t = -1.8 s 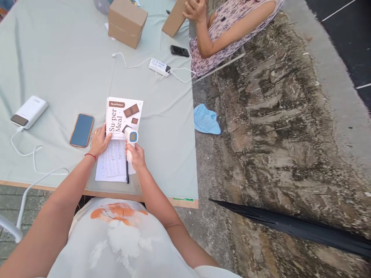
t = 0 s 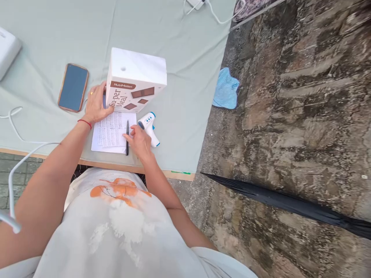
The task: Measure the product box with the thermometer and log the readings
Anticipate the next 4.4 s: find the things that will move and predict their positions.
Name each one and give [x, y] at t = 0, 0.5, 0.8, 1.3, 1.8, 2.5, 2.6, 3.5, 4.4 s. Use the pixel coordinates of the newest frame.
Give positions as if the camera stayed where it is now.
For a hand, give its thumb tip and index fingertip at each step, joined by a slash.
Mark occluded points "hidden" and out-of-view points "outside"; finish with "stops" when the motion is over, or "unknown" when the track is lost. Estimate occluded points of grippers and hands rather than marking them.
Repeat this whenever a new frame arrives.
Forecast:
black pen: [128, 137] [145, 143] [142, 135] [140, 136] [135, 135] stops
right hand: [126, 133]/[128, 129] [137, 136]/[137, 129] [129, 130]/[126, 131] [124, 131]/[125, 134] [122, 132]/[123, 134] [124, 132]/[124, 134] stops

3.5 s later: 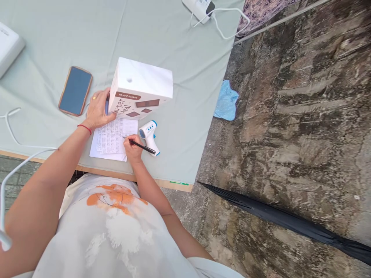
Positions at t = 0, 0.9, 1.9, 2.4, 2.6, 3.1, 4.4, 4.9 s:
white Super Meal product box: [139, 96] [139, 95] [123, 86] [123, 84] [123, 84] [123, 84] [125, 81] [127, 82]
white and blue infrared thermometer: [150, 135] [150, 135] [146, 128] [140, 120] [134, 113] [134, 113] [156, 124] [156, 133]
black pen: [140, 145] [139, 145] [135, 157] [135, 157] [135, 157] [135, 157] [135, 157] [145, 149]
left hand: [121, 115]/[114, 92] [121, 115]/[114, 92] [107, 102]/[102, 90] [107, 101]/[103, 90] [107, 101]/[103, 90] [106, 101]/[103, 90] [107, 99]/[102, 86] [109, 101]/[104, 86]
right hand: [126, 138]/[126, 141] [126, 139]/[126, 141] [140, 138]/[138, 130] [133, 124]/[131, 125] [127, 116]/[125, 120] [126, 115]/[126, 120] [143, 130]/[150, 125] [136, 141]/[137, 137]

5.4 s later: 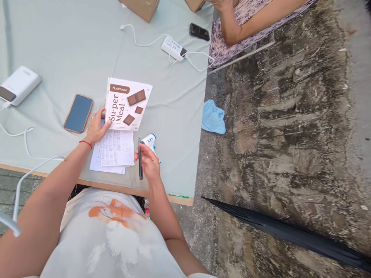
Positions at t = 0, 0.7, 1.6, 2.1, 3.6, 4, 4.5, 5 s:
white and blue infrared thermometer: [150, 144] [150, 144] [150, 144] [150, 144] [150, 144] [150, 144] [143, 142] [129, 133]
black pen: [140, 158] [135, 161] [131, 159] [132, 160] [136, 163] [129, 158] stops
right hand: [141, 155]/[137, 147] [122, 154]/[123, 154] [121, 155]/[121, 157] [122, 155]/[122, 157] [128, 151]/[125, 150] [137, 151]/[131, 144] [137, 143]/[138, 143] [125, 134]/[124, 136]

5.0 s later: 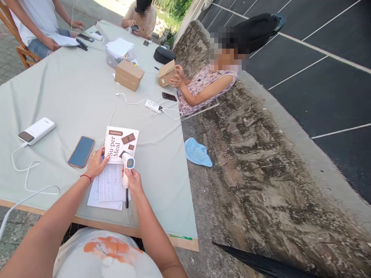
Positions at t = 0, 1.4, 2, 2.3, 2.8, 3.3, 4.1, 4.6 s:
white and blue infrared thermometer: [128, 168] [140, 173] [149, 184] stops
black pen: [127, 196] [127, 196] [127, 196] [131, 191] [136, 194] [134, 192] stops
right hand: [124, 168]/[123, 170] [135, 176]/[135, 174] [130, 186]/[132, 185] [132, 189]/[128, 183] [123, 187]/[122, 186] [120, 189]/[120, 190] stops

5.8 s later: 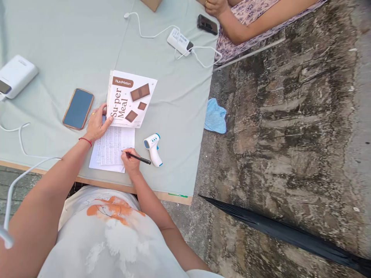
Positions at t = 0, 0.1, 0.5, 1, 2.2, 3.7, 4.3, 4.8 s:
white Super Meal product box: [130, 100] [130, 100] [128, 101] [123, 103] [124, 103] [127, 100] [130, 99] [130, 99]
white and blue infrared thermometer: [154, 148] [154, 148] [154, 148] [149, 144] [132, 129] [153, 150] stops
black pen: [136, 158] [136, 158] [131, 157] [132, 158] [132, 158] [132, 158] [143, 162] [135, 161]
right hand: [123, 153]/[123, 154] [124, 152]/[123, 154] [135, 149]/[129, 143] [143, 148]/[149, 143] [127, 130]/[125, 132] [130, 150]/[133, 144] [133, 152]/[127, 149] [122, 155]/[122, 156]

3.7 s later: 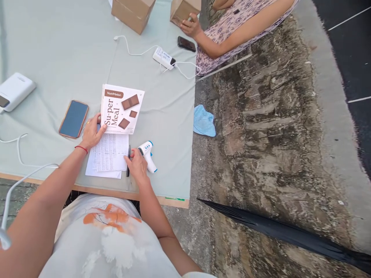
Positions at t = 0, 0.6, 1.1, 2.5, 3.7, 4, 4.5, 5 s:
white and blue infrared thermometer: [148, 155] [148, 155] [148, 155] [148, 155] [148, 155] [148, 155] [144, 151] [126, 137]
black pen: [129, 161] [137, 166] [130, 166] [129, 166] [130, 165] [126, 162] [134, 168] [134, 168]
right hand: [126, 157]/[129, 151] [129, 158]/[123, 156] [118, 162]/[119, 163] [118, 162]/[119, 164] [122, 160]/[121, 162] [132, 157]/[126, 148] [141, 158]/[144, 151] [121, 139]/[120, 142]

